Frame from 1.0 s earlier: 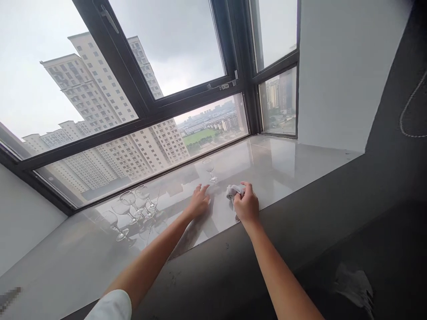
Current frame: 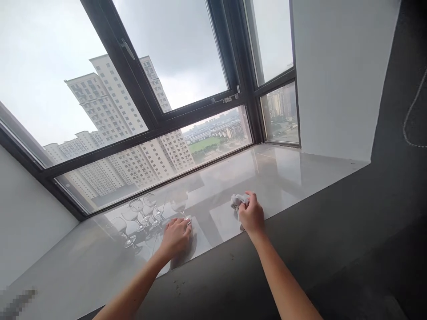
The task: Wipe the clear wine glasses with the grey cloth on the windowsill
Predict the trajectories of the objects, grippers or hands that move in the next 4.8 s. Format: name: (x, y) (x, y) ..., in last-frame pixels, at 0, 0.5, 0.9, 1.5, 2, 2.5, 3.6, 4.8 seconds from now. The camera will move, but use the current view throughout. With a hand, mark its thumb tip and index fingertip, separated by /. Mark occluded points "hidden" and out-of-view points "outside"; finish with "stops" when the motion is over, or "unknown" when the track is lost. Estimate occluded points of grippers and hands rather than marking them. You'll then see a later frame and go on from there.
grey cloth: (238, 202) (239, 203) (238, 203) (233, 203) (223, 196) (215, 198) (227, 197) (234, 194)
clear wine glass: (179, 205) (140, 227) (181, 200) (195, 196) (199, 196) (206, 204) (210, 205) (205, 203)
left hand: (190, 225)/(191, 221) (157, 237)/(160, 237) (188, 216)/(193, 219) (197, 213)/(202, 216) (199, 212)/(207, 211) (197, 213)/(204, 217) stops
right hand: (244, 203)/(245, 193) (244, 204)/(245, 193) (244, 204)/(245, 194) (239, 204)/(240, 195) (228, 196)/(232, 187) (220, 198)/(221, 188) (232, 195)/(237, 187) (239, 192)/(251, 185)

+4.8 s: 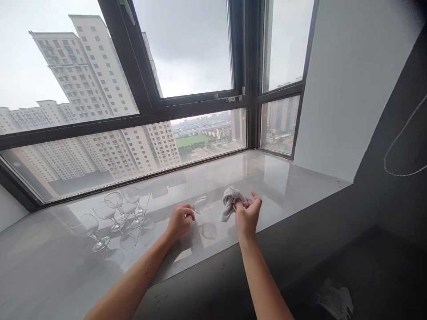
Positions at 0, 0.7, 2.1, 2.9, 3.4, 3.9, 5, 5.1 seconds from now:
grey cloth: (232, 199) (220, 199) (219, 204) (223, 200) (223, 199) (214, 206) (217, 203) (220, 201)
clear wine glass: (199, 205) (203, 208) (203, 208) (206, 211) (203, 210) (186, 194) (192, 197) (197, 190)
left hand: (187, 218)/(194, 223) (188, 219)/(195, 223) (188, 219)/(195, 224) (191, 223)/(199, 228) (190, 222)/(197, 227) (191, 209)/(192, 206) (192, 209)/(199, 211) (195, 205)/(203, 207)
right hand: (238, 198)/(250, 191) (226, 206)/(231, 192) (221, 207)/(228, 189) (223, 202)/(232, 189) (224, 201)/(234, 189) (219, 208)/(224, 192) (223, 209)/(220, 185) (227, 207)/(226, 184)

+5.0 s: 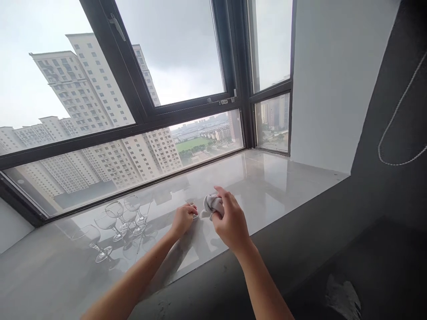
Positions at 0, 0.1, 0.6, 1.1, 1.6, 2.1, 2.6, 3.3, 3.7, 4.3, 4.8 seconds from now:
grey cloth: (213, 205) (217, 203) (225, 207) (217, 211) (219, 209) (219, 208) (224, 202) (205, 213) (210, 209) (222, 204) (210, 213)
clear wine glass: (190, 201) (195, 194) (199, 188) stops
clear wine glass: (95, 240) (95, 240) (95, 240) (95, 240) (93, 241) (174, 222) (189, 209) (196, 216) (198, 218) (183, 206) (181, 203)
left hand: (192, 213)/(200, 215) (196, 208)/(203, 210) (200, 204)/(204, 200) (92, 254)/(81, 257) (102, 238)/(91, 241) (172, 230)/(176, 219) (181, 218)/(183, 207) (189, 223)/(194, 212) (194, 223)/(199, 214) (195, 209)/(190, 209) (191, 206)/(189, 206)
right hand: (220, 211)/(215, 187) (224, 209)/(222, 186) (230, 210)/(230, 192) (222, 212)/(223, 195) (223, 212)/(224, 195) (221, 210)/(224, 196) (224, 203)/(233, 194) (211, 216)/(212, 199) (213, 211)/(220, 199) (222, 206)/(233, 196) (210, 214)/(217, 200)

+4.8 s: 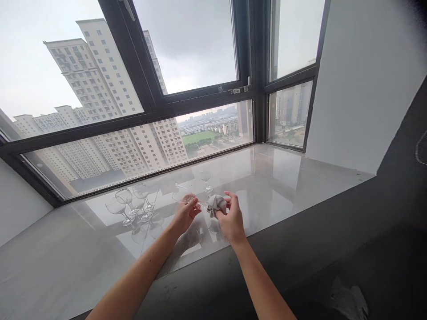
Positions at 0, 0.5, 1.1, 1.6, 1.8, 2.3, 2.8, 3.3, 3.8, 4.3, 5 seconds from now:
grey cloth: (217, 205) (243, 193) (248, 193) (242, 196) (239, 197) (237, 196) (226, 196) (221, 201) (242, 194) (217, 203) (249, 193)
clear wine glass: (188, 194) (205, 188) (209, 187) stops
clear wine glass: (139, 207) (139, 207) (139, 207) (139, 207) (156, 204) (201, 195) (209, 202) (211, 206) (205, 199) (183, 196) (214, 199)
left hand: (198, 197)/(195, 197) (212, 193)/(206, 193) (212, 197)/(202, 190) (144, 214)/(133, 219) unknown
right hand: (217, 207)/(224, 193) (241, 194)/(256, 188) (246, 195)/(261, 189) (239, 197)/(254, 190) (236, 198)/(251, 190) (236, 196)/(249, 189) (228, 199)/(238, 188) (221, 204)/(228, 191) (238, 195)/(253, 190) (217, 205)/(226, 193) (247, 193)/(261, 188)

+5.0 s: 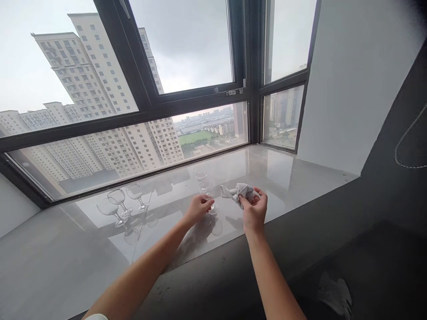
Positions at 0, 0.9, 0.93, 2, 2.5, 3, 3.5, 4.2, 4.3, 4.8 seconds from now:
grey cloth: (242, 193) (235, 193) (235, 193) (234, 192) (213, 203) (216, 201) (227, 197) (221, 199) (229, 198) (238, 199)
clear wine glass: (111, 211) (111, 211) (111, 211) (198, 203) (203, 209) (205, 206) (180, 195) (177, 196) (177, 194) (182, 185)
left hand: (216, 200)/(213, 205) (119, 214)/(95, 216) (120, 214)/(97, 215) (192, 209)/(190, 212) (195, 213)/(194, 215) (199, 214)/(197, 218) (197, 204)/(195, 208) (193, 200)/(192, 200) (193, 200)/(192, 201) (193, 189)/(190, 189)
right hand: (240, 193)/(254, 188) (234, 196)/(248, 186) (233, 196)/(247, 186) (235, 196)/(246, 185) (213, 206)/(221, 190) (217, 204)/(228, 189) (227, 199)/(240, 189) (221, 200)/(236, 189) (228, 198)/(243, 189) (238, 200)/(252, 190)

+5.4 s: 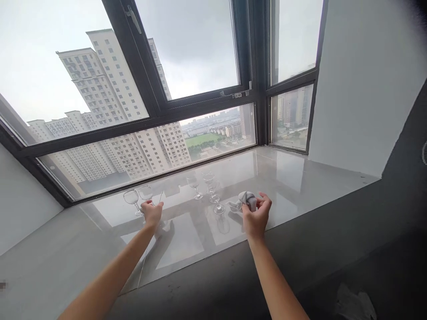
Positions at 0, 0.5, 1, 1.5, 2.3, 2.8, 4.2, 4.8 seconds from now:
grey cloth: (246, 202) (247, 202) (247, 201) (238, 196) (225, 202) (243, 195) (245, 200) (246, 200)
clear wine glass: (147, 195) (148, 195) (211, 215) (213, 208) (213, 207) (202, 201) (194, 194) (196, 193)
left hand: (164, 202)/(153, 200) (157, 196)/(156, 199) (204, 210)/(205, 208) (207, 210)/(205, 214) (207, 212)/(205, 218) (211, 213)/(211, 214) (202, 203)/(199, 198) (198, 207)/(200, 202)
right hand: (245, 202)/(260, 193) (245, 202)/(260, 194) (248, 202)/(262, 193) (239, 198)/(251, 186) (225, 204)/(236, 190) (240, 199)/(256, 189) (245, 201)/(257, 192) (244, 201)/(256, 193)

